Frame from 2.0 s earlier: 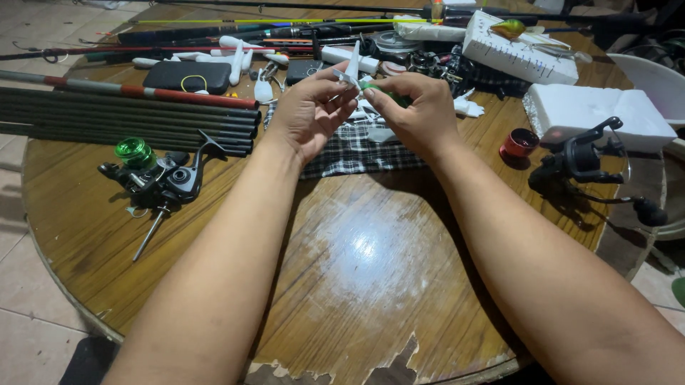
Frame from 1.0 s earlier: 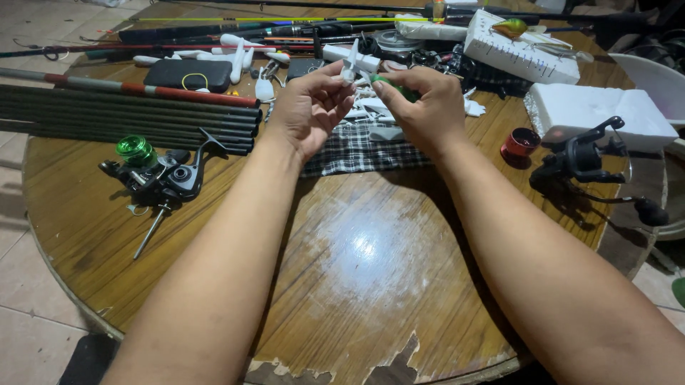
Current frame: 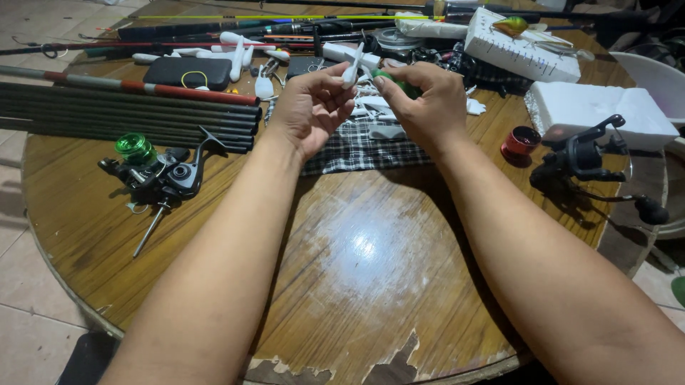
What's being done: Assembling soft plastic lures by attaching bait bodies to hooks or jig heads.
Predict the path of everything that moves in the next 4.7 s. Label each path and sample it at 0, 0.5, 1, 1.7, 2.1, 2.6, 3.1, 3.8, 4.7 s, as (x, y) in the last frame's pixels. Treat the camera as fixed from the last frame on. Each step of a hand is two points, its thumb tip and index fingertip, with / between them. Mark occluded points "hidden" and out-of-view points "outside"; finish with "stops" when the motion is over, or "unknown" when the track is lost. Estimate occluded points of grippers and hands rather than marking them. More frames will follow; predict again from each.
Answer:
right hand: (380, 80)/(386, 73) (382, 77)/(389, 70) (388, 75)/(394, 66) (380, 87)/(383, 84) (374, 92)/(375, 85) (372, 90)/(374, 87) (375, 89)/(377, 83) (378, 81)/(381, 77) (381, 83)/(385, 74)

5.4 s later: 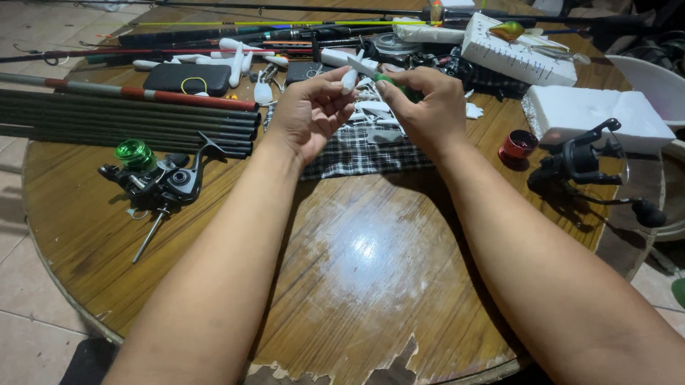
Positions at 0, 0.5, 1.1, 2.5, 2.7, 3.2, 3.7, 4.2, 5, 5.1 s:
green utility knife: (391, 82) (387, 82) (390, 80) (384, 75) (386, 68) (389, 70) (400, 72) (381, 84) (373, 91) (373, 91)
left hand: (333, 86)/(349, 69) (333, 87)/(351, 71) (324, 82)/(344, 68) (323, 85)/(346, 67) (322, 85)/(345, 69) (339, 91)/(356, 78) (339, 98)/(351, 81) (350, 93)/(343, 73) (339, 84)/(345, 69) (339, 85)/(346, 70)
right hand: (382, 84)/(387, 78) (379, 85)/(383, 78) (383, 81)/(388, 76) (383, 79)/(384, 71) (390, 74)/(390, 77) (374, 78)/(376, 81) (392, 83)/(399, 78) (378, 83)/(376, 92) (370, 97)/(373, 105) (370, 96)/(372, 104)

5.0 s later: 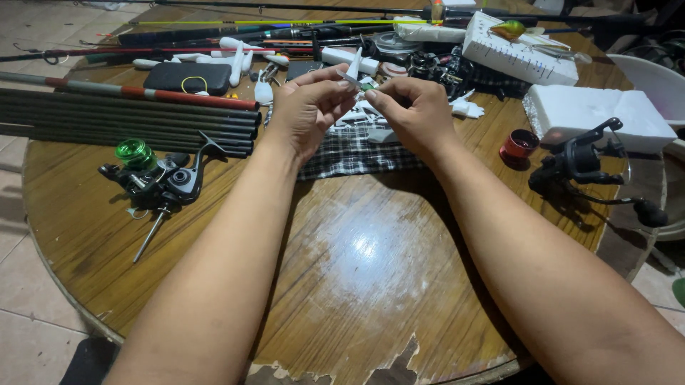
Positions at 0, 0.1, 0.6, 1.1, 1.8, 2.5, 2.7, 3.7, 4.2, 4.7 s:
green utility knife: (374, 90) (374, 90) (376, 88) (375, 89) (384, 84) (380, 84) (383, 83) stops
right hand: (371, 96)/(374, 104) (370, 96)/(373, 103) (372, 94)/(377, 102) (371, 95)/(374, 99) (377, 88)/(384, 91) (374, 88)/(379, 90) (377, 86)/(384, 89) stops

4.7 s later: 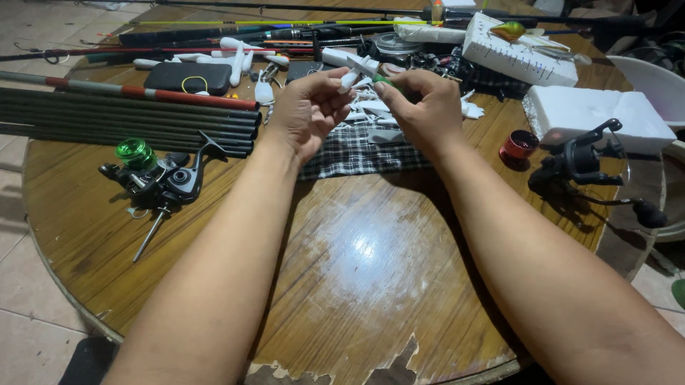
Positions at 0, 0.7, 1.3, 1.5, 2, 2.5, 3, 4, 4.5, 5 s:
white tapered foam lure body: (350, 78) (346, 71) (350, 73) (350, 75) (346, 85) (348, 90) (342, 87) (357, 100) (357, 98) (361, 91)
green utility knife: (385, 81) (382, 85) (375, 86) (376, 87) (383, 85) (381, 87) (386, 86) (383, 83) (399, 76) (396, 73)
left hand: (331, 82)/(346, 70) (324, 80)/(341, 64) (336, 84)/(346, 67) (332, 88)/(347, 66) (327, 80)/(347, 70) (338, 84)/(350, 74) (330, 82)/(346, 70) (351, 102)/(365, 93) (357, 107)/(360, 91) (342, 87)/(352, 80)

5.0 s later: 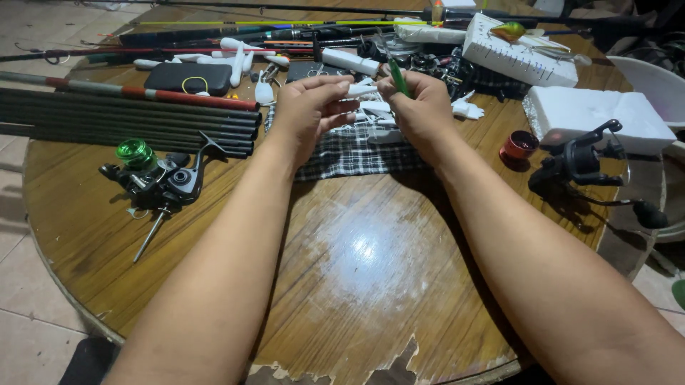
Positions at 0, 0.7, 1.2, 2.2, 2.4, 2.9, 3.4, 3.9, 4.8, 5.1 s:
white tapered foam lure body: (361, 91) (350, 76) (351, 74) (345, 73) (344, 72) (349, 71) (348, 73) (346, 75) stops
green utility knife: (396, 73) (376, 80) (364, 93) (368, 86) stops
left hand: (342, 86)/(351, 80) (334, 89)/(346, 77) (332, 86)/(341, 77) (329, 79)/(339, 69) stops
right hand: (381, 85)/(376, 85) (378, 83)/(382, 96) (367, 96)/(378, 103) (370, 90)/(384, 101) stops

